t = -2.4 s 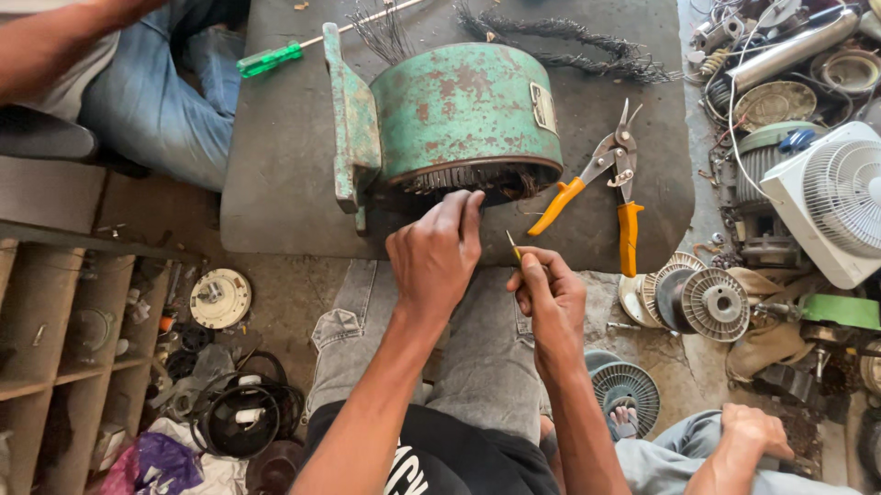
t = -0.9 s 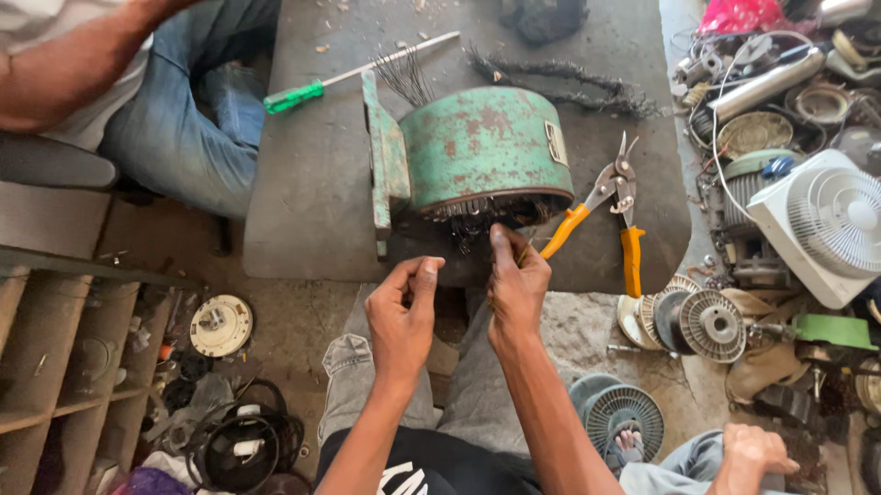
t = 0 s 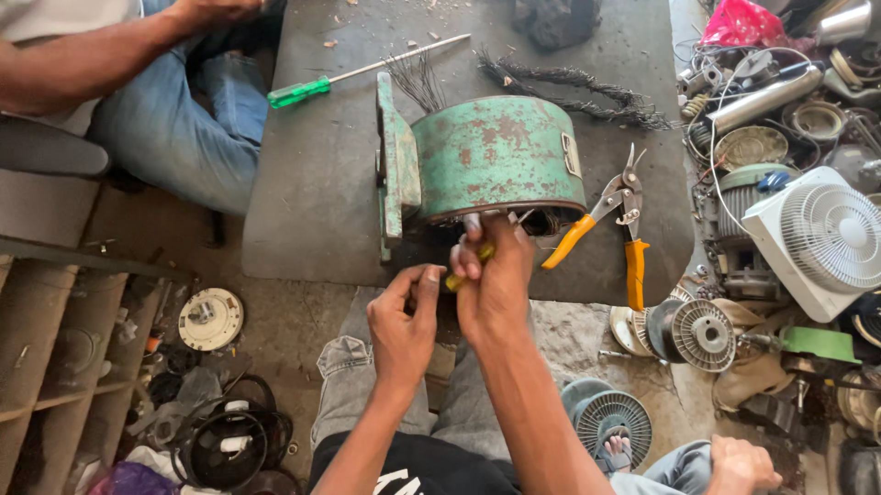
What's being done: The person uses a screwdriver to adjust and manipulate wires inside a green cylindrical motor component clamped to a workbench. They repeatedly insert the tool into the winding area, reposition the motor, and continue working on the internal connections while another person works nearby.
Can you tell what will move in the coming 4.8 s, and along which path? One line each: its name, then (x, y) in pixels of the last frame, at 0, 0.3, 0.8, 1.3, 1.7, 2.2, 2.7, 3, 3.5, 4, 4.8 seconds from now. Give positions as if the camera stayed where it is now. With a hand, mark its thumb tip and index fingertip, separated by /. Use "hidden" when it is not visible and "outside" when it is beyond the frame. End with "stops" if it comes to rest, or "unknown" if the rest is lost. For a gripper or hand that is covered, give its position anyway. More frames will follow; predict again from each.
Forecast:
green motor housing: (485, 162) (485, 162) (485, 162) (485, 162) (485, 162) (485, 162) (485, 162) (485, 162) (485, 162) (485, 162) (550, 160)
small yellow screwdriver: (479, 256) (477, 281) (461, 245) (483, 249) (501, 252) (522, 255) (507, 248) (498, 243) (486, 241) (478, 241) (472, 241)
left hand: (432, 272)/(436, 272) (416, 298)/(417, 297) (405, 328)/(409, 327) (416, 329)/(417, 327) (435, 334)/(434, 330) (433, 331)/(432, 332) (416, 322)/(417, 325) (412, 311)/(411, 314) (399, 339)/(405, 334) (440, 118)/(450, 94) (573, 120)/(569, 82)
right hand: (497, 209)/(486, 221) (501, 217)/(491, 224) (489, 183)/(486, 197) (469, 268)/(458, 258) (502, 240)/(510, 231) (496, 227)/(495, 227) (480, 200)/(476, 195) (479, 212)/(475, 212) (497, 194)/(500, 191) (497, 185)/(495, 185) (493, 185)/(486, 179)

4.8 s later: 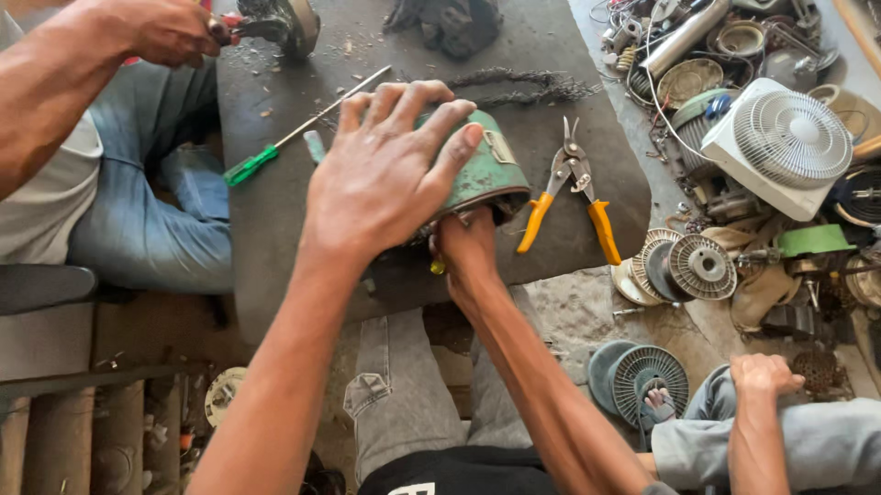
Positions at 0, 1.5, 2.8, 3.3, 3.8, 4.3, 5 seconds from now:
small yellow screwdriver: (439, 263) (496, 323) (500, 330) (486, 347) (542, 325) (539, 292) (506, 261)
red-handled pliers: (237, 26) (237, 26) (301, 56) (453, 306) (526, 304) (516, 268) (513, 246)
left hand: (472, 136)/(464, 100) (331, 270)/(336, 264) (279, 93)/(274, 44) (441, 338)/(428, 305) (438, 184)/(443, 166) (481, 149)/(463, 121) (484, 144)/(467, 119)
right hand: (442, 205)/(434, 202) (490, 331)/(473, 296) (472, 334)/(471, 313) (452, 349)/(429, 320) (513, 331)/(496, 279) (514, 292)/(489, 261) (489, 267)/(496, 231)

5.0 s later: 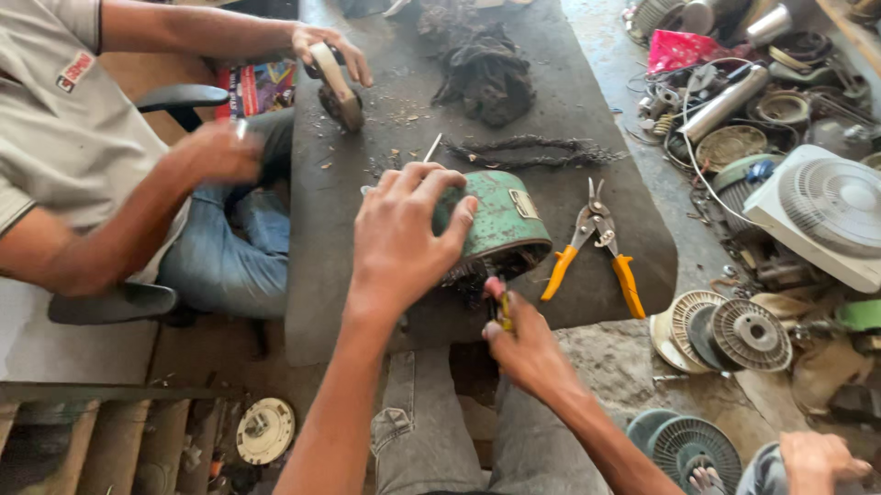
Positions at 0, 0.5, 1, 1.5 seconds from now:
green motor housing: (485, 224) (473, 222) (465, 238) (457, 240)
small yellow screwdriver: (505, 311) (463, 303) (606, 422) (522, 161)
red-handled pliers: (496, 292) (473, 280) (570, 365) (503, 109)
left hand: (469, 200)/(456, 180) (458, 206)/(448, 189) (391, 200)/(396, 184) (380, 240)/(375, 241)
right hand: (490, 317)/(494, 281) (486, 314)/(493, 293) (579, 401)/(555, 351) (502, 143)/(509, 131)

